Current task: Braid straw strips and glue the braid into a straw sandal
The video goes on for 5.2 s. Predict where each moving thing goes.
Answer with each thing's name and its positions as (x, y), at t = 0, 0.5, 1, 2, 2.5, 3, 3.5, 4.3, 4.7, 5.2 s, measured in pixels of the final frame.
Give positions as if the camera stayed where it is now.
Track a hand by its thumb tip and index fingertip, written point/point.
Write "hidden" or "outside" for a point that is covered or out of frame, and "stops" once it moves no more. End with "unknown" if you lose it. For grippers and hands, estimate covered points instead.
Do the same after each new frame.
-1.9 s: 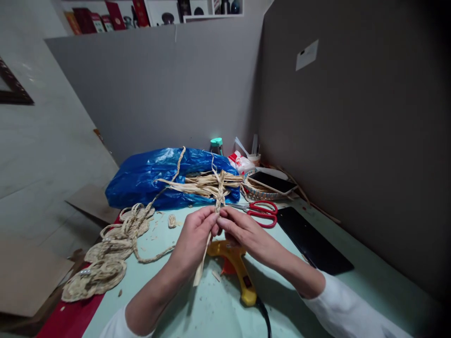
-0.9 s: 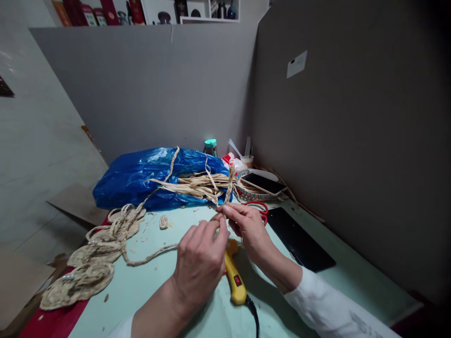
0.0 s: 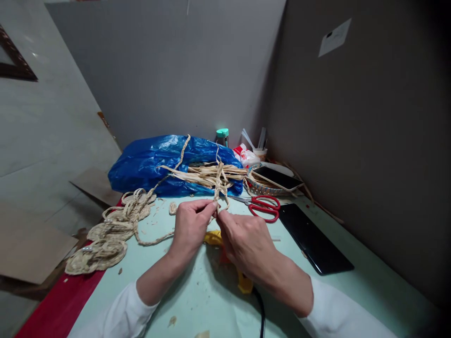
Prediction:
short straw braid: (217, 190) (220, 185) (227, 190) (224, 190) (218, 191) (232, 196) (245, 201) (238, 185) (231, 186) (226, 186)
left hand: (220, 203)/(221, 214) (221, 200)/(221, 210) (224, 204)/(223, 199) (228, 208)/(225, 207) (219, 207)/(218, 217) (233, 216)/(230, 225) (239, 216)/(240, 231) (219, 206)/(219, 214) (230, 223)/(233, 228) (227, 203)/(227, 211)
right hand: (228, 226)/(222, 226) (223, 209)/(224, 211) (223, 206)/(226, 220) (225, 208)/(224, 203) (223, 226)/(219, 231) (233, 192)/(233, 198) (250, 180)/(247, 193) (228, 202)/(234, 218) (227, 203)/(226, 211) (227, 204)/(227, 201)

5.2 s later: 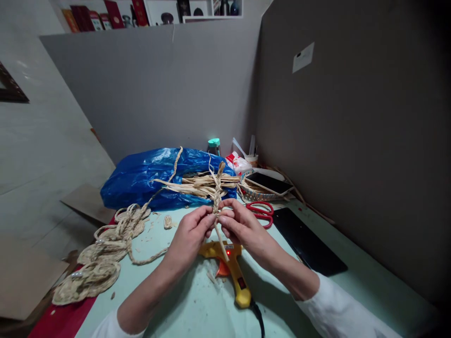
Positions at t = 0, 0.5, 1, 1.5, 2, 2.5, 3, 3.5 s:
short straw braid: (217, 197) (210, 194) (231, 207) (248, 213) (221, 199) (229, 193) (212, 196) (195, 211)
left hand: (219, 215)/(220, 222) (214, 214)/(216, 225) (229, 225)/(232, 238) (247, 234)/(249, 247) (221, 216)/(216, 209) (218, 230)/(224, 221) (219, 214)/(220, 215) (202, 225)/(198, 235)
right hand: (218, 216)/(219, 212) (220, 234)/(213, 239) (235, 190)/(235, 202) (251, 182)/(248, 200) (216, 218)/(219, 232) (223, 210)/(221, 224) (216, 218)/(216, 221) (211, 231)/(208, 228)

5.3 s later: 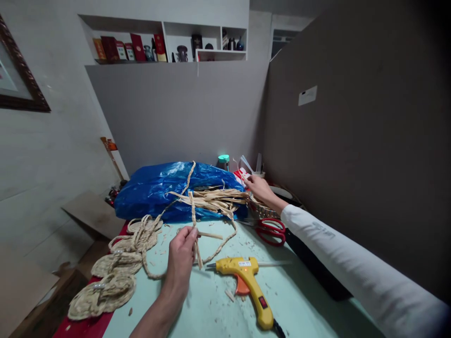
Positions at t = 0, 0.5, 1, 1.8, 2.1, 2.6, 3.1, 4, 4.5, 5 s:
wide straw strip: hidden hidden (221, 178) (224, 163) (231, 161) hidden hidden hidden hidden hidden
long straw strip: hidden hidden hidden hidden hidden hidden hidden (211, 186) (222, 182) (222, 180)
right hand: (241, 182)/(243, 176) (213, 197)/(212, 191) (219, 181)/(220, 177) (219, 167)/(220, 164) (219, 161)/(220, 158) (214, 180)/(215, 178) (214, 201)/(214, 195) (215, 184)/(216, 178) (231, 165)/(230, 163) (240, 169)/(238, 168)

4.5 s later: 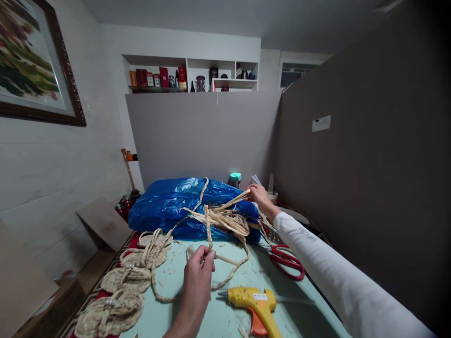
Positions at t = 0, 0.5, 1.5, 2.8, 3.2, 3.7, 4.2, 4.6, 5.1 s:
short straw braid: (209, 235) (202, 232) (217, 241) (216, 236) (215, 233) (215, 232) (228, 239) (233, 241) (237, 240)
long straw strip: (235, 200) (236, 198) (254, 231) (252, 277) (248, 303) (253, 286) (248, 280) (241, 272) (246, 268)
left hand: (215, 249)/(213, 262) (215, 244)/(210, 251) (229, 256)/(222, 266) (222, 256)/(228, 252) (223, 252)/(228, 249) (223, 253)/(225, 256) (235, 263)/(238, 266) (231, 261)/(237, 262) (239, 266)/(241, 263)
right hand: (244, 184)/(243, 181) (254, 189)/(252, 188) (254, 244)/(254, 251) (246, 262)/(249, 276) (242, 290)/(254, 306) (250, 289)/(267, 301) (241, 272)/(240, 289) (247, 275)/(243, 290) (244, 270)/(253, 290)

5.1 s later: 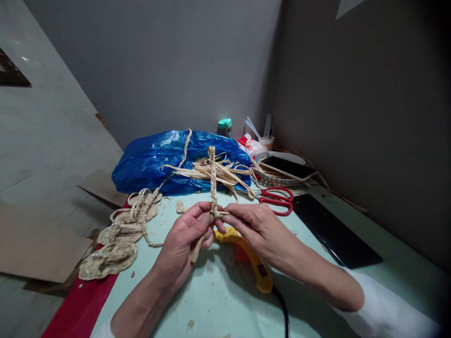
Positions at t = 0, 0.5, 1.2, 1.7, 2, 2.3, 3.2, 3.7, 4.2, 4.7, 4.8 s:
short straw braid: (214, 188) (212, 191) (213, 196) (211, 202) (211, 196) (215, 194) (213, 189) (221, 195) (222, 195) stops
long straw strip: (224, 214) (220, 220) (223, 224) (225, 222) (224, 226) (222, 224) hidden hidden hidden hidden hidden
left hand: (215, 213)/(219, 210) (215, 214)/(214, 215) (221, 217)/(217, 222) (222, 223)/(222, 217) (220, 221)/(216, 220) (216, 217)/(208, 227) (212, 217)/(210, 223) (213, 219)/(213, 223) (217, 219)/(218, 223) (224, 226)/(229, 236) (222, 228)/(230, 220)
right hand: (221, 216)/(231, 233) (221, 221)/(221, 232) (222, 223)/(222, 238) (221, 223)/(226, 241) (222, 233)/(226, 240) (221, 229)/(229, 236) (220, 230)/(226, 241) (222, 218)/(227, 242) (219, 225)/(230, 242) (223, 223)/(235, 234) (222, 222)/(231, 233)

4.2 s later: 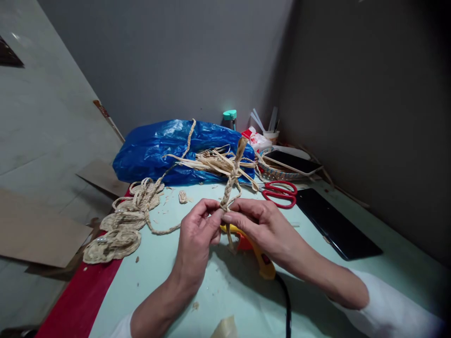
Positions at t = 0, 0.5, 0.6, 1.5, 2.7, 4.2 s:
short straw braid: (230, 184) (233, 184) (232, 183) (223, 178) (227, 184) (243, 189)
left hand: (224, 208)/(224, 212) (230, 215)/(235, 225) (228, 217)/(236, 210) (231, 228)/(239, 232) (229, 211)/(230, 227) (243, 217)/(242, 213)
right hand: (226, 213)/(237, 230) (229, 212)/(241, 223) (229, 211)/(237, 222) (228, 199)/(225, 213) (236, 214)/(229, 212) (237, 193)/(243, 210)

